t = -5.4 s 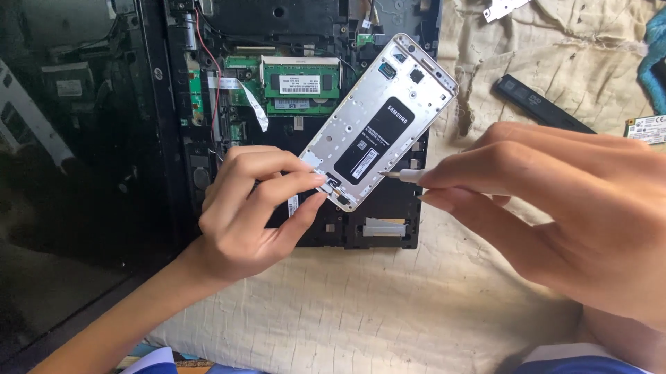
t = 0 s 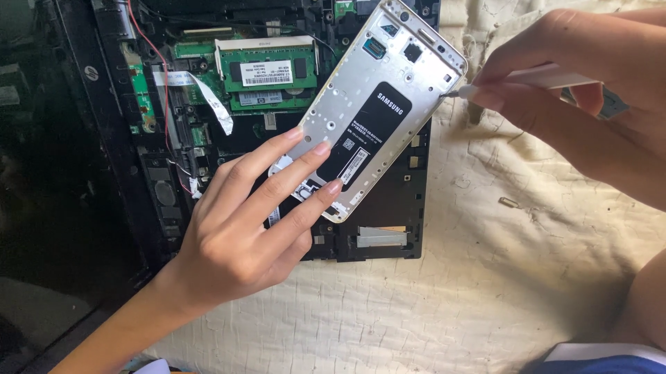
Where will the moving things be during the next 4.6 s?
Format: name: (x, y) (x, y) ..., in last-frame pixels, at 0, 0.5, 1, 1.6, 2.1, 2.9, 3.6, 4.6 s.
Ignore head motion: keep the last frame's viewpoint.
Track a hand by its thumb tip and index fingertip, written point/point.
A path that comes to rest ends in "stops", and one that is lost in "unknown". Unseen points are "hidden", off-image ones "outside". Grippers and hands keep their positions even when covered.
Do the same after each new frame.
white precision screwdriver: hidden hidden (510, 108) (494, 99) (489, 94) (498, 99) (488, 94) (453, 96)
opened silver Samsung phone: (369, 111) (368, 113) (364, 116) (356, 117) stops

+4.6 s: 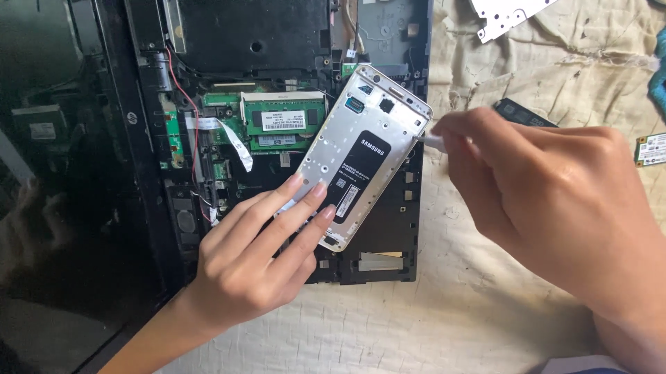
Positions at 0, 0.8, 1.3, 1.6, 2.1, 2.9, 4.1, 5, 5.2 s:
white precision screwdriver: (439, 143) (423, 168) (417, 173) (418, 176) hidden hidden (414, 161) (435, 167) (439, 169)
opened silver Samsung phone: (356, 156) (349, 175) (344, 173) (344, 171) (340, 173) (343, 171) (343, 171) (340, 172) (338, 175)
left hand: (307, 234)/(327, 213) (309, 237)/(323, 214) (319, 240)/(332, 201) (318, 239)/(331, 200) (318, 241)/(330, 203) (323, 236)/(333, 200) (321, 238)/(335, 201) (324, 239)/(332, 204) (322, 240)/(330, 208)
right hand: (466, 139)/(455, 135) (454, 168)/(452, 177) (450, 179)/(443, 181) (443, 174)/(422, 163) (429, 167)/(427, 156) (430, 168)/(416, 147) (434, 163)/(414, 137) (432, 155)/(418, 150) (429, 159)/(423, 154)

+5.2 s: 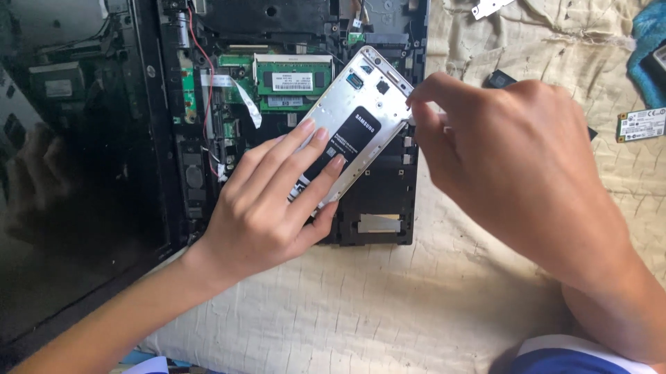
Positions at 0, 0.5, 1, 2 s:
white precision screwdriver: (441, 118) (459, 112) (454, 113) (443, 116)
right hand: (432, 108)/(426, 105) (436, 100)/(424, 70) (441, 125)/(415, 97) (439, 116)/(426, 105)

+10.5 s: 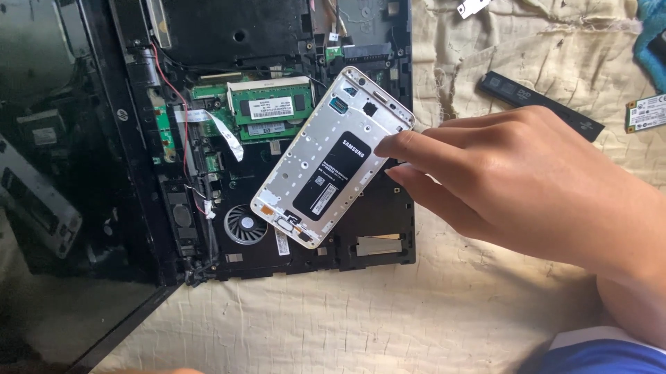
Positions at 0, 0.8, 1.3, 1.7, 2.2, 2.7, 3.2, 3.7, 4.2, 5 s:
right hand: (414, 171)/(400, 150) (409, 172)/(397, 151) (409, 174)/(396, 161) (411, 176)/(391, 161) (410, 175)/(389, 160) (412, 178)/(380, 158) (408, 183)/(371, 157) stops

